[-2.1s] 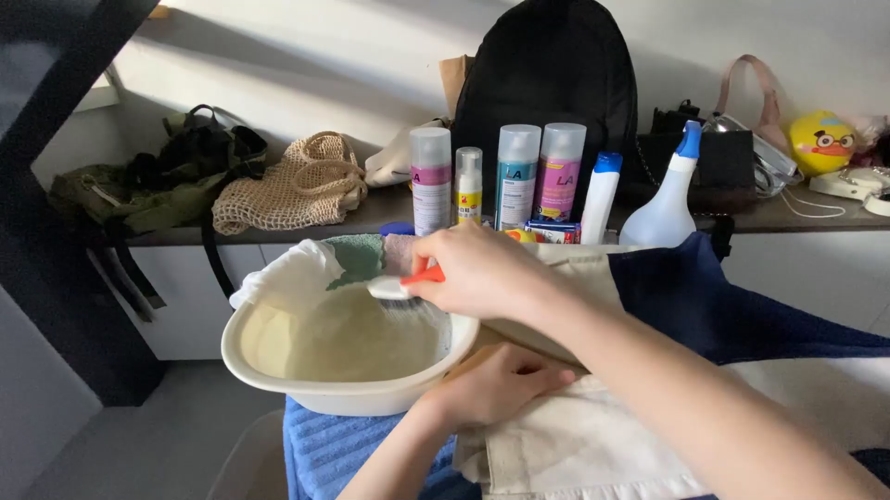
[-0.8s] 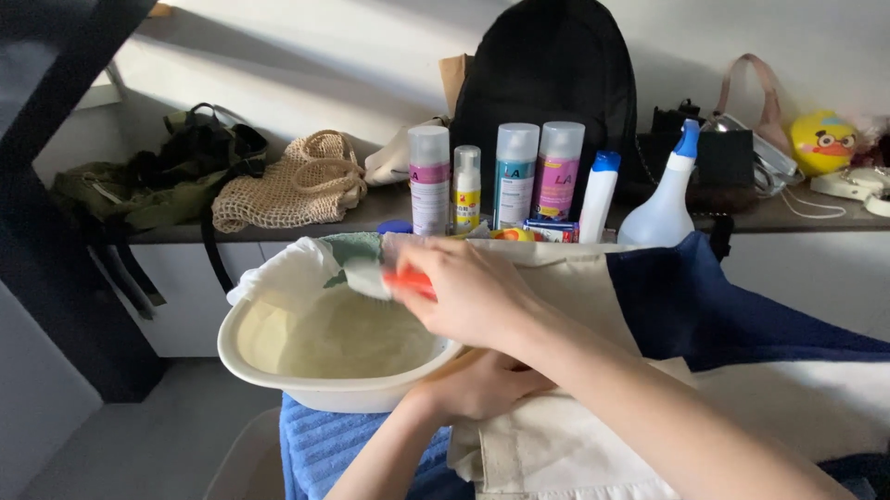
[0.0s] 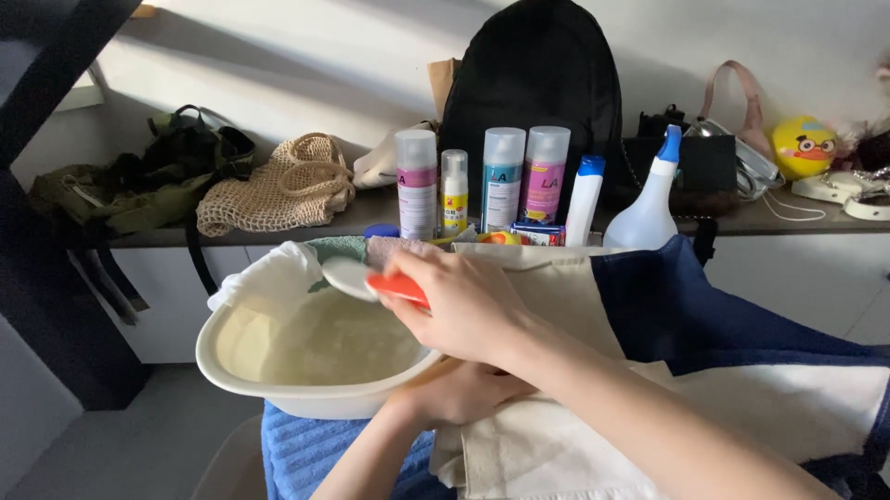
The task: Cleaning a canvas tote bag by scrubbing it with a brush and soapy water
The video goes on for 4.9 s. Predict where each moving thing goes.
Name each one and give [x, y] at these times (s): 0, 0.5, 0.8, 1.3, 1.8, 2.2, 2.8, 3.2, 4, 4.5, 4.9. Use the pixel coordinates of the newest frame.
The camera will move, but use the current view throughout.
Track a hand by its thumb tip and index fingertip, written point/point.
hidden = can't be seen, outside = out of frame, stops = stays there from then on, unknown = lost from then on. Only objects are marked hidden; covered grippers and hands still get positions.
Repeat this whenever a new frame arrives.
white scrub brush with red handle: [373, 283] [384, 304] [458, 299] [574, 440] [549, 432] [591, 461] [525, 440] [520, 465] [542, 402] [598, 458] [608, 477]
left hand: [534, 376]/[539, 360] [535, 381]/[535, 353] [543, 377]/[521, 405] [544, 380]/[538, 400] outside/[469, 392] outside/[465, 391] outside/[455, 382] outside/[457, 387] outside/[462, 428] [477, 476]/[467, 422] [461, 450]/[466, 419]
right hand: [383, 296]/[392, 279] [399, 323]/[403, 306] [479, 317]/[471, 315] [602, 467]/[560, 422] [570, 456]/[541, 419] outside/[579, 436] [547, 468]/[519, 429] [548, 485]/[518, 454] [570, 438]/[534, 385] [632, 483]/[588, 443] [638, 496]/[593, 454]

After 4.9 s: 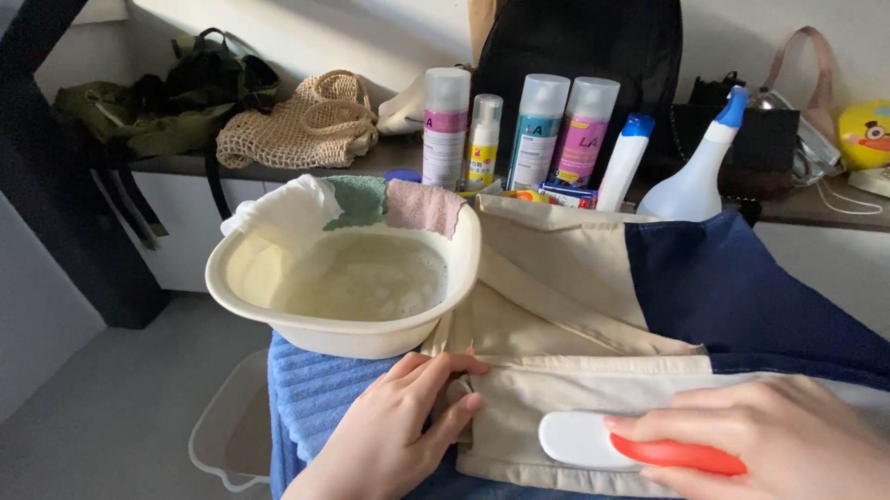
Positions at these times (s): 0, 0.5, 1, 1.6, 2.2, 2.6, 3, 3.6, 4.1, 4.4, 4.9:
white scrub brush with red handle: [622, 446] [626, 459] [663, 463] [687, 451] [672, 442] [662, 399] [399, 224] [351, 215] [392, 207] [417, 232] [419, 221]
beige and navy canvas tote bag: [637, 342] [637, 344] [640, 347] [646, 349] [645, 348] [638, 343] [633, 347] [599, 339] [622, 347] stops
right hand: [651, 468]/[608, 421] [657, 490]/[613, 435] [691, 499]/[648, 437] [715, 465]/[678, 425] [705, 473]/[662, 414] [692, 428]/[651, 376] [435, 241]/[418, 224] [360, 210]/[386, 219] [406, 204]/[409, 207] [423, 234]/[440, 250] [436, 223]/[432, 226]

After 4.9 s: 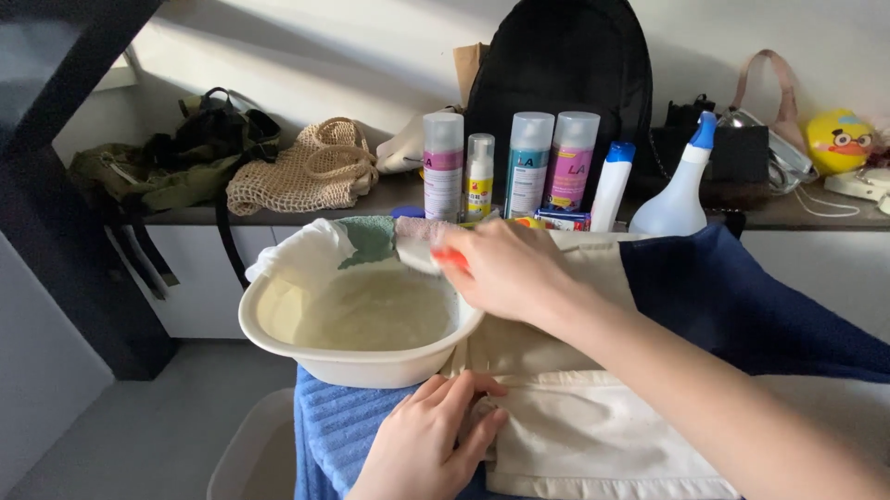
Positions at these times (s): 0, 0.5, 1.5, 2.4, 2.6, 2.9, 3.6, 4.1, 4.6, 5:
white scrub brush with red handle: [434, 257] [677, 389] [704, 429] [618, 430] [714, 451] [626, 448] [591, 458] [636, 460] [779, 462] [701, 416]
beige and navy canvas tote bag: [636, 358] [649, 358] [644, 344] [653, 342] [653, 343] [652, 346] [656, 346] [659, 348] [655, 349] [649, 347]
left hand: [499, 416]/[496, 397] [527, 430]/[512, 394] [593, 358]/[584, 389] [599, 362]/[566, 383] [599, 360]/[557, 377] [600, 362]/[552, 375] [596, 362]/[555, 379] [601, 365]/[554, 374] [600, 363]/[570, 388] [593, 361]/[583, 388]
right hand: [450, 257]/[445, 260] [713, 427]/[681, 375] [730, 455]/[709, 429] [637, 448]/[625, 436] [736, 476]/[716, 449] [653, 471]/[634, 448] [613, 486]/[602, 467] [663, 478]/[650, 472] [815, 494]/[777, 442] [723, 443]/[713, 424]

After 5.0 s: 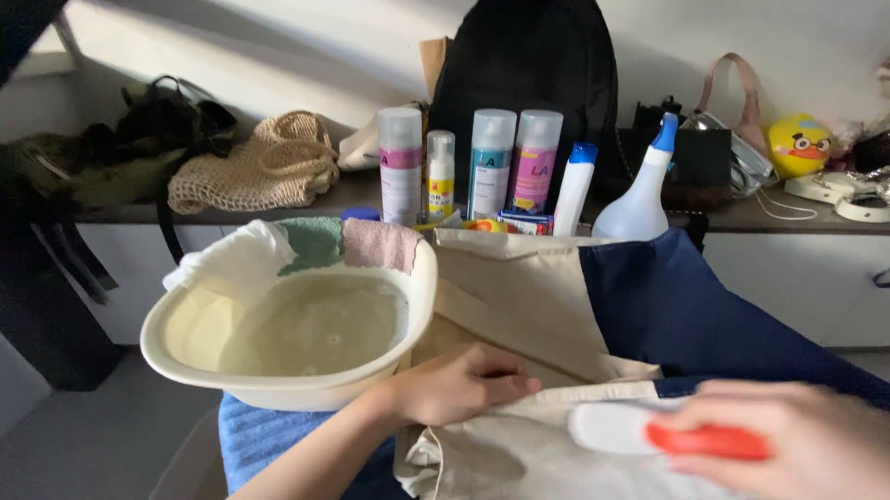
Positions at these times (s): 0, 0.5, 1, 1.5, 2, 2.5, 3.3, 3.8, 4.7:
white scrub brush with red handle: [654, 435] [580, 430] [582, 434] [670, 485] [775, 491] [640, 478] [745, 485] [565, 493] outside
beige and navy canvas tote bag: [598, 365] [604, 369] [609, 368] [613, 374] [615, 375] [610, 375] [602, 373] [602, 377] [590, 377]
left hand: [538, 381]/[529, 409] [526, 343]/[525, 415] [549, 380]/[528, 413] [552, 394]/[521, 416] [549, 394]/[523, 416] [544, 391]/[512, 412] [545, 397]/[517, 414] [542, 397]/[521, 417] [535, 395]/[509, 414]
right hand: [675, 464]/[665, 443] [599, 458]/[577, 430] [592, 466]/[593, 444] outside/[682, 497] outside/[776, 486] outside outside/[761, 495] outside outside

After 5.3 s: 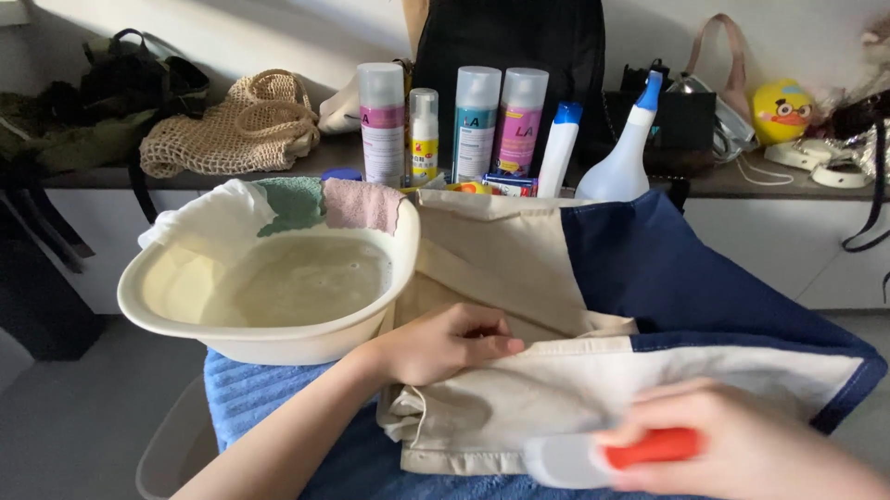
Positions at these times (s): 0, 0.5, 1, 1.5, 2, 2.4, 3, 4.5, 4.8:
white scrub brush with red handle: [608, 454] [435, 454] [679, 438] [584, 441] [578, 446] [674, 450] [493, 360] [608, 355] [594, 306]
left hand: [520, 343]/[497, 364] [519, 344]/[497, 365] [518, 343]/[492, 363] [518, 345]/[492, 362] [522, 342]/[497, 361] [520, 342]/[493, 363] [468, 255]/[518, 328] [515, 363]/[521, 349] [514, 361]/[514, 354]
right hand: [613, 476]/[627, 469] [451, 462]/[448, 455] [695, 464]/[692, 438] [589, 461]/[611, 460] [582, 462]/[611, 459] [684, 475]/[693, 462] [504, 372]/[505, 360] [618, 375]/[620, 358] [615, 319]/[590, 313]

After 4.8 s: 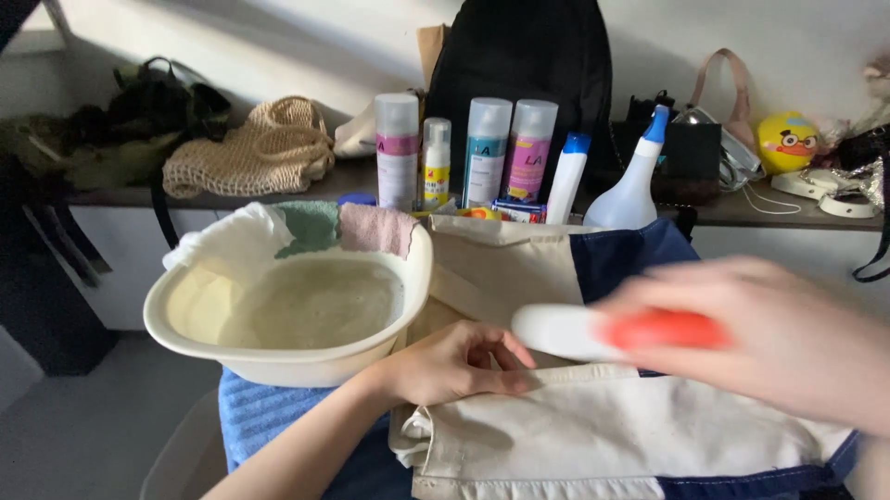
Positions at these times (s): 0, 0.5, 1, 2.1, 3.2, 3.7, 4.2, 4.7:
white scrub brush with red handle: [609, 332] [344, 273] [324, 188] [343, 251] [646, 414] [694, 429] [745, 467] [791, 488]
beige and navy canvas tote bag: [591, 364] [573, 344] [569, 349] [580, 354] [604, 355] stops
left hand: [529, 385]/[528, 378] [494, 376]/[510, 362] [522, 381]/[531, 369] [521, 380]/[533, 370] [579, 364]/[573, 380] [594, 367]/[585, 377] [594, 366]/[581, 382] [592, 365]/[578, 380]
right hand: [630, 345]/[604, 339] [348, 263]/[367, 264] [337, 194]/[338, 195] [355, 254]/[373, 265] [660, 444]/[644, 412] [713, 458]/[700, 432] outside/[750, 469] outside/[789, 472]

